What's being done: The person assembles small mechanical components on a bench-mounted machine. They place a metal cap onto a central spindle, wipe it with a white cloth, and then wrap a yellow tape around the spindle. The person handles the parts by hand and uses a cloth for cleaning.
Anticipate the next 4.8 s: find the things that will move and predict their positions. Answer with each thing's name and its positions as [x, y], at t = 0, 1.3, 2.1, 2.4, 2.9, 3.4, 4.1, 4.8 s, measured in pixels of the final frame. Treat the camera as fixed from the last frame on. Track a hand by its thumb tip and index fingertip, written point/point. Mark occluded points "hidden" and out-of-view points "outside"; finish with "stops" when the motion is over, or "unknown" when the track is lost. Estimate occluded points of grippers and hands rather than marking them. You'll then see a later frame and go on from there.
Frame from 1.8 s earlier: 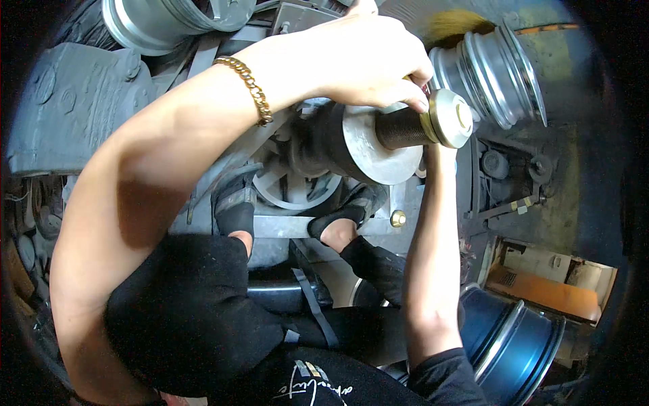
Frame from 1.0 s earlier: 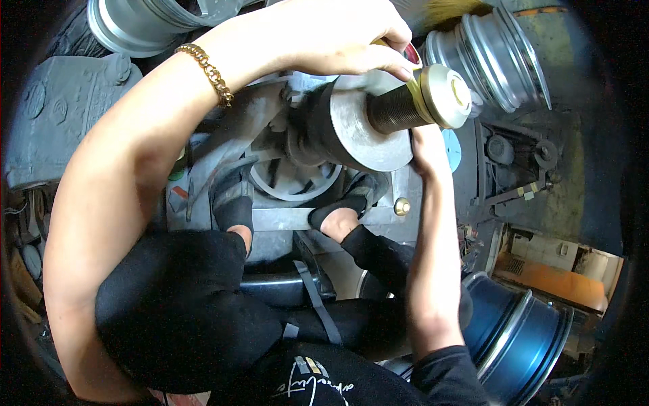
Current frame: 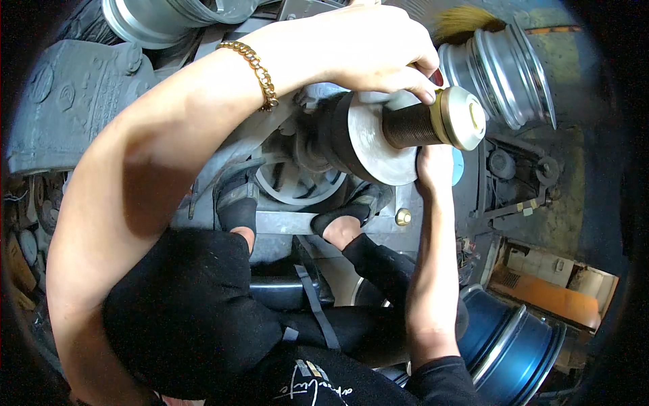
yellow tape roll with red core: [436, 78] [428, 80] [393, 44] [393, 50] [400, 45] [431, 49] [439, 58] [521, 55]
left hand: [429, 93]/[412, 83] [425, 99]/[416, 81] [433, 100]/[419, 85] [430, 101]/[418, 90] [429, 103]/[430, 84] [430, 97]/[431, 79] [428, 98]/[425, 83] [426, 101]/[420, 87]
right hand: [424, 130]/[421, 121] [435, 110]/[435, 103] [422, 113]/[428, 101] [443, 130]/[435, 120] [422, 134]/[420, 124] [444, 132]/[439, 128] [417, 122]/[417, 110] [425, 136]/[414, 127]

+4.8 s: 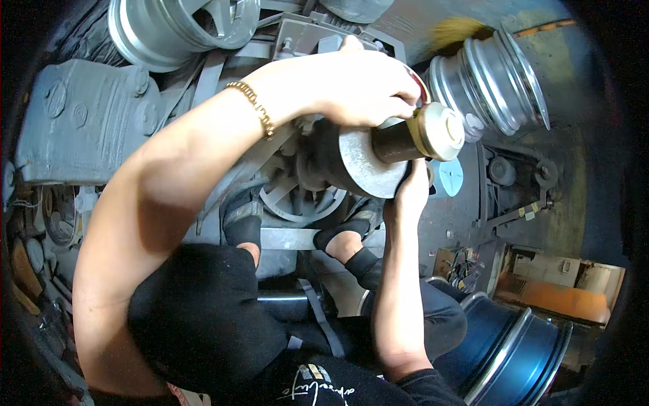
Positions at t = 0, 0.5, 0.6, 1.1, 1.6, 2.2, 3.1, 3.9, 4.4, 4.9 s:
yellow tape roll with red core: [418, 87] [396, 93] [392, 94] [377, 98] [407, 85] [423, 75] [424, 70] [132, 395] stops
metal spindle with flange and cap: [390, 143] [378, 137] [375, 137] [375, 140] [375, 138] [377, 137] [403, 147] stops
left hand: [409, 118]/[404, 105] [333, 30]/[327, 15] [324, 79]/[332, 64] [404, 152]/[387, 111] [406, 148]/[395, 103] [402, 151]/[400, 96] [406, 159]/[410, 104] [168, 356]/[158, 362] [128, 399]/[120, 402] unknown
right hand: [416, 150]/[407, 142] [408, 148]/[399, 145] [407, 148]/[399, 146] [395, 145]/[391, 146] [394, 145]/[390, 148] [402, 146]/[392, 151] [422, 149]/[437, 119] [347, 270]/[305, 218] [302, 257]/[245, 163] [312, 269]/[276, 190]

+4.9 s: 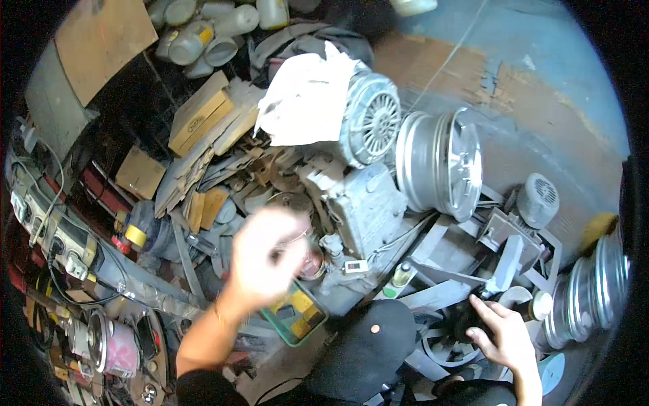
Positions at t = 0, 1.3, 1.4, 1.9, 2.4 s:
white cloth: [304, 99] [410, 220] [396, 198] [244, 99] [279, 124]
left hand: [297, 243]/[295, 228] [515, 129]/[519, 125] [472, 104]/[470, 99] outside [375, 263]/[373, 253]
right hand: [469, 336]/[476, 301] [472, 277]/[460, 284] [465, 309]/[465, 305] [489, 357]/[491, 332] [503, 374]/[502, 363]

